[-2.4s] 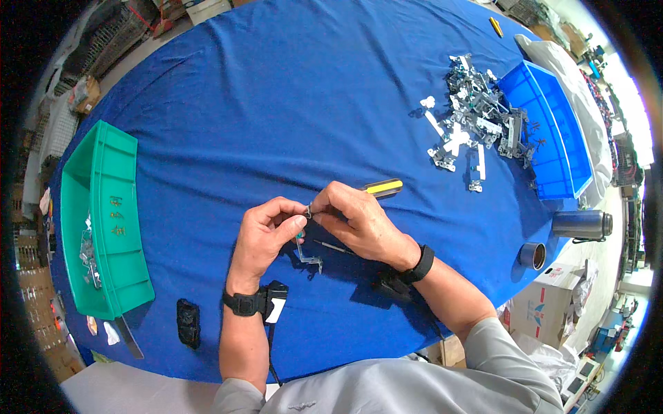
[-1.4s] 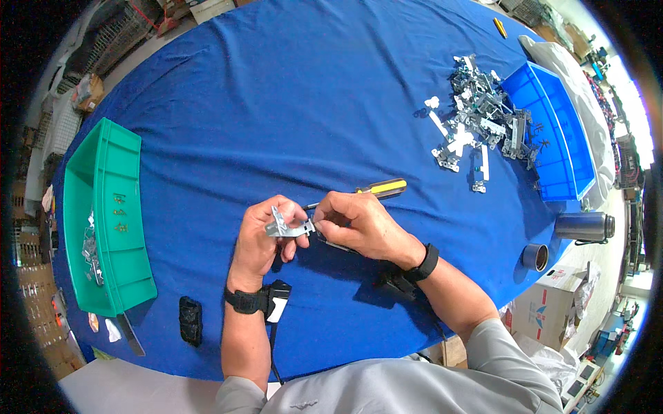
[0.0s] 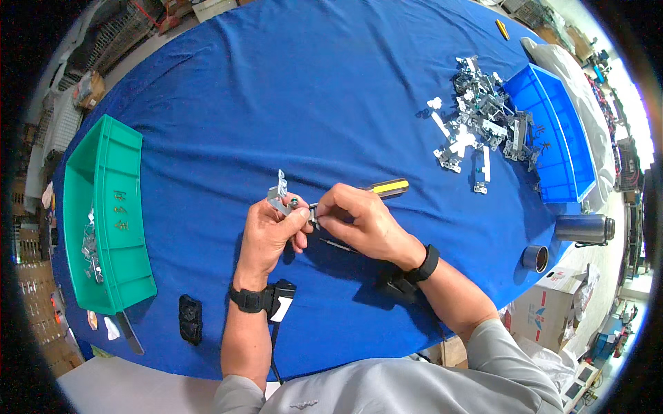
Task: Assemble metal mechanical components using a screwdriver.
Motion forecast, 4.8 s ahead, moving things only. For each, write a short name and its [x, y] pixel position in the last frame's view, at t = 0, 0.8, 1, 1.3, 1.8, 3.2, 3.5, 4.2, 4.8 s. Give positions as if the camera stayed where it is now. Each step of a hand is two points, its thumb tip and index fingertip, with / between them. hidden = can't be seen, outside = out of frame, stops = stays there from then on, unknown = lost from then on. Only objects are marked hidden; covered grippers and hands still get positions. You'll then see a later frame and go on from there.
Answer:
right hand: [321, 215]/[327, 211] [322, 216]/[330, 218] stops

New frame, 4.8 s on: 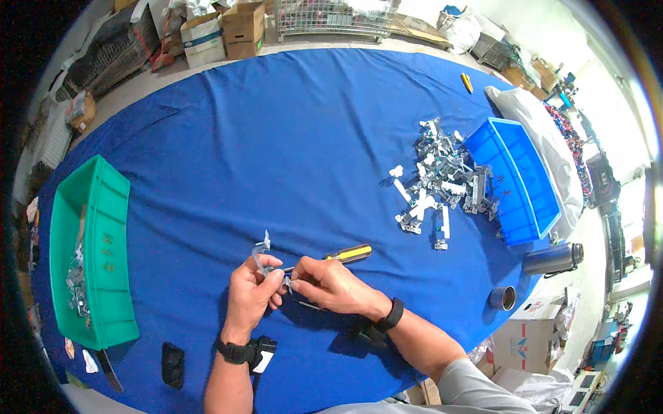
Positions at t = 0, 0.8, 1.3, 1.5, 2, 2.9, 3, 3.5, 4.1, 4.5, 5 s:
bent metal bracket: [262, 266] [264, 268] [262, 268] [262, 268] [264, 261] [236, 258] [250, 263] [258, 270] [264, 279] stops
yellow-handled screwdriver: [339, 257] [339, 257] [339, 257] [339, 257] [339, 257] [339, 257] [339, 257] [339, 257] [340, 255] [337, 226] [338, 221]
left hand: [279, 271]/[279, 265] [280, 272]/[280, 266] [280, 271]/[280, 265] [279, 271]/[279, 265] [280, 266]/[281, 263] [228, 249]/[250, 255] [236, 250]/[258, 256] [265, 264]/[260, 241] [255, 256]/[263, 242] [254, 254]/[262, 249] [265, 252]/[271, 256]
right hand: [296, 284]/[303, 283] [295, 282]/[305, 286] [295, 281]/[302, 283] [296, 283]/[302, 284] [297, 283]/[298, 279] [303, 289]/[304, 280] [301, 299]/[305, 288] [305, 295]/[307, 290] [362, 260]/[368, 243] [364, 229]/[371, 238] [357, 224]/[356, 227]

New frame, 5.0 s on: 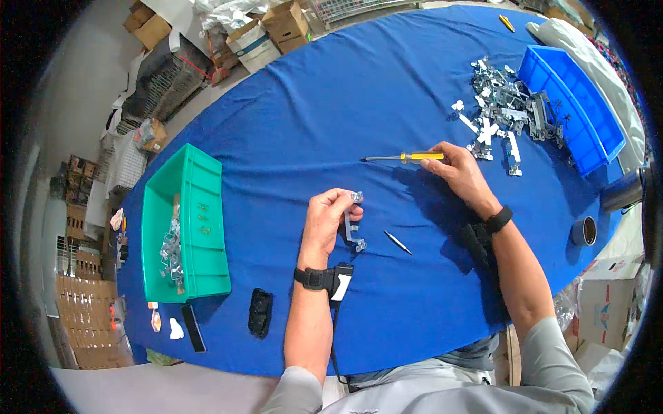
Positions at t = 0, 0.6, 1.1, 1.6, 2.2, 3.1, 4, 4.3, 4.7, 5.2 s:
bent metal bracket: [350, 225] [348, 230] [349, 230] [361, 237] [364, 233] [355, 235] stops
yellow-handled screwdriver: [410, 157] [413, 185] stops
right hand: [427, 157]/[429, 162] [434, 171]/[436, 184] stops

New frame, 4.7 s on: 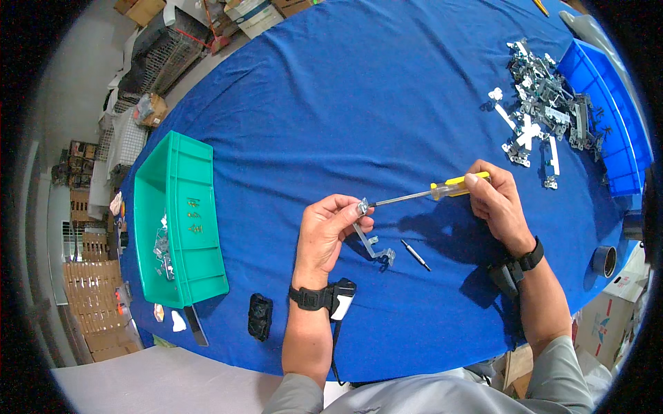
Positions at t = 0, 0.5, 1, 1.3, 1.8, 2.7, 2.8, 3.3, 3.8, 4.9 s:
right hand: [470, 176]/[467, 189] [471, 174]/[468, 189] [462, 190]/[462, 184] [462, 183]/[466, 190] [467, 168]/[476, 193] [457, 203]/[474, 208] [455, 203]/[473, 206] [454, 192]/[460, 187] [464, 172]/[459, 183] [460, 180]/[457, 181]

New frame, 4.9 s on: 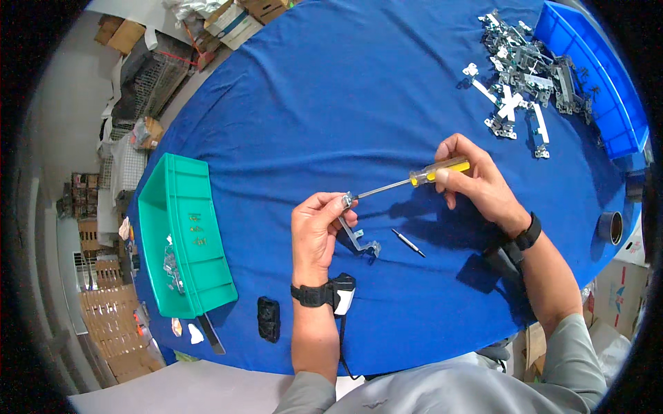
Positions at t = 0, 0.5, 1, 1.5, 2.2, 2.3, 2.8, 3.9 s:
right hand: [440, 162]/[439, 164] [439, 170]/[439, 169] [442, 157]/[437, 161] [443, 149]/[436, 161] [439, 160]/[437, 162] [438, 168]/[437, 168] stops

